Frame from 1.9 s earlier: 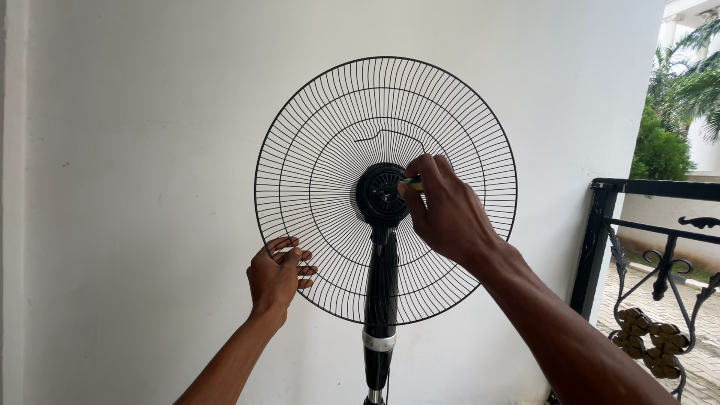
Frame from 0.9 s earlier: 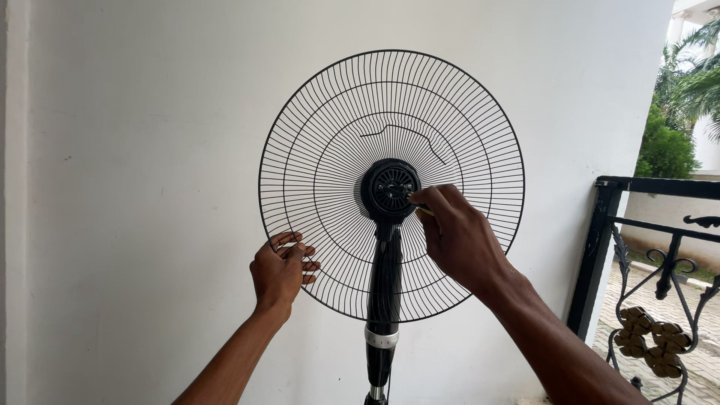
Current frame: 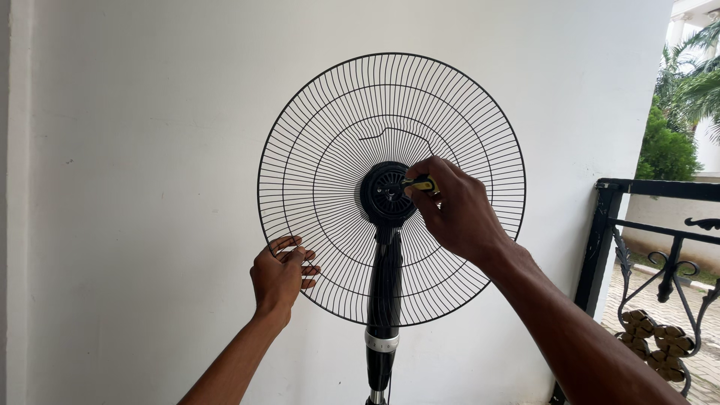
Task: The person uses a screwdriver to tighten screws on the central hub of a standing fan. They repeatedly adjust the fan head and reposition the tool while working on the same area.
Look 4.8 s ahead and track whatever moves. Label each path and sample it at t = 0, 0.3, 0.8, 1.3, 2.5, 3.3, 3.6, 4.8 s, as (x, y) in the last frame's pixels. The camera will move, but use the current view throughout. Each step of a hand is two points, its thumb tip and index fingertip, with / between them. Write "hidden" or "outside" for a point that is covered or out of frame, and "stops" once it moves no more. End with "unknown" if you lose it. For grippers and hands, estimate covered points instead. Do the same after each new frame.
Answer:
left hand: (300, 250)/(301, 242) (291, 235)/(248, 213) (378, 230)/(377, 197) (373, 229)/(372, 195) stops
right hand: (411, 188)/(412, 177) (411, 188)/(411, 177) (408, 185)/(409, 174) (410, 188)/(411, 177) (418, 195)/(416, 185) (420, 194)/(424, 183) (424, 195)/(428, 183) (421, 203)/(415, 191)

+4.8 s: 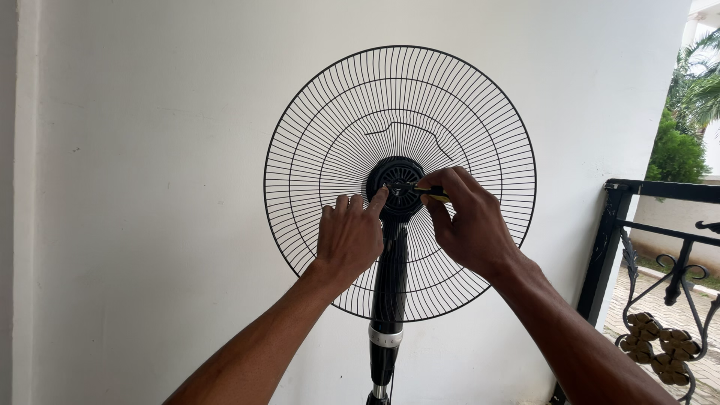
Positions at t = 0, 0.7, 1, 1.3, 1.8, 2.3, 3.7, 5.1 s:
black and yellow screwdriver: (431, 191) (433, 174) (421, 176) (418, 176) (412, 184) (407, 174) (419, 179) (464, 194)
left hand: (374, 223)/(378, 189) (359, 208)/(353, 175) (304, 225)/(278, 212) (294, 223)/(293, 210) (293, 224)/(291, 209) (295, 226)/(291, 210) (295, 228)/(291, 211) (304, 233)/(296, 216)
right hand: (429, 198)/(423, 187) (416, 173)/(422, 169) (420, 183)/(412, 173) (415, 179)/(409, 172) (403, 189)/(411, 183) (410, 176)/(403, 168) (429, 187)/(416, 181) (464, 197)/(468, 189)

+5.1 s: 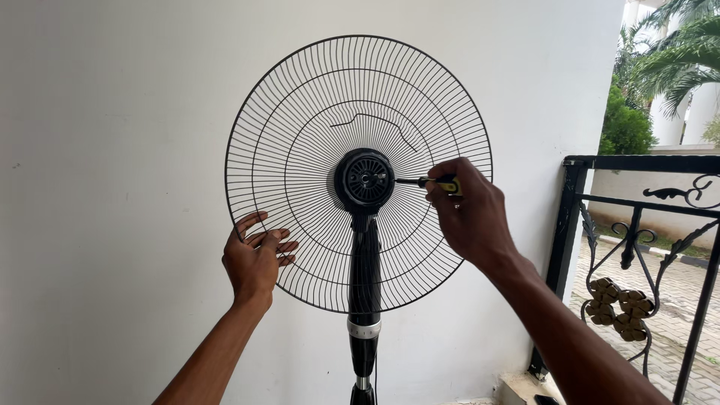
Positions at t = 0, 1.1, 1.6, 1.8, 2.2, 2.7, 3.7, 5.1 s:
black and yellow screwdriver: (431, 182) (426, 189) (419, 186) (417, 180) (413, 173) (416, 170) (408, 175) (409, 178)
right hand: (431, 185)/(434, 177) (425, 193)/(419, 186) (429, 197)/(413, 191) (421, 187)/(409, 183) (414, 173)/(416, 163) (411, 165)/(421, 154) (412, 167)/(417, 150) (407, 171)/(420, 155)

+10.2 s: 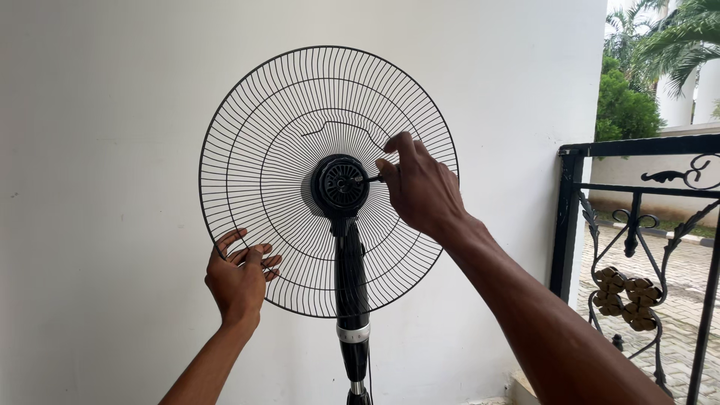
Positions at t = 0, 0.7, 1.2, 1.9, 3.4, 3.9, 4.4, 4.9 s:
black and yellow screwdriver: (382, 177) (382, 182) (381, 181) (378, 189) (356, 179) (357, 163) (387, 153) (396, 130)
black standing fan with wire grille: (340, 188) (336, 189) (338, 189) (339, 190) (342, 191) (341, 186) (355, 167) (366, 153)
left hand: (259, 248)/(248, 234) (255, 248)/(243, 234) (255, 247)/(244, 233) (255, 246)/(245, 236) (258, 248)/(249, 235) (258, 244)/(249, 230) (266, 225)/(244, 218) (258, 204)/(233, 199)
right hand: (383, 166)/(389, 150) (384, 173)/(391, 160) (385, 172)/(393, 165) (370, 191)/(374, 187) (364, 182)/(359, 182) (350, 164)/(363, 163) (373, 171)/(368, 154) (395, 145)/(396, 117)

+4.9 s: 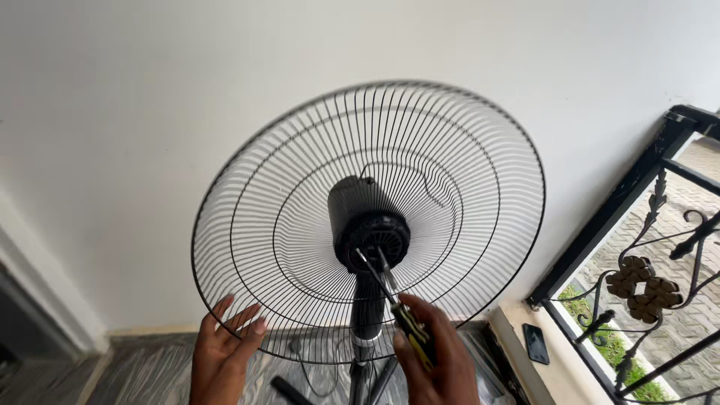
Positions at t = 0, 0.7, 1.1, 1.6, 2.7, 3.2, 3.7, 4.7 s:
black and yellow screwdriver: (403, 315) (443, 317) (455, 295) (480, 304) (491, 324) (369, 359) (354, 359) (344, 345)
black standing fan with wire grille: (369, 239) (340, 214) (340, 214) (322, 307) (330, 301) (319, 303) (312, 300) (314, 296)
left hand: (259, 326)/(233, 300) (328, 328)/(320, 319) (318, 294)/(335, 298) (333, 323)/(337, 329) (308, 281)/(311, 315) (307, 286)/(313, 315) (298, 283)/(319, 318) (295, 275)/(314, 316)
right hand: (400, 333)/(405, 297) (412, 311)/(417, 327) (427, 299)/(426, 306) (457, 306)/(471, 305) (478, 334)/(481, 337) (371, 363)/(368, 356) (351, 363)/(357, 355) (347, 363)/(354, 336)

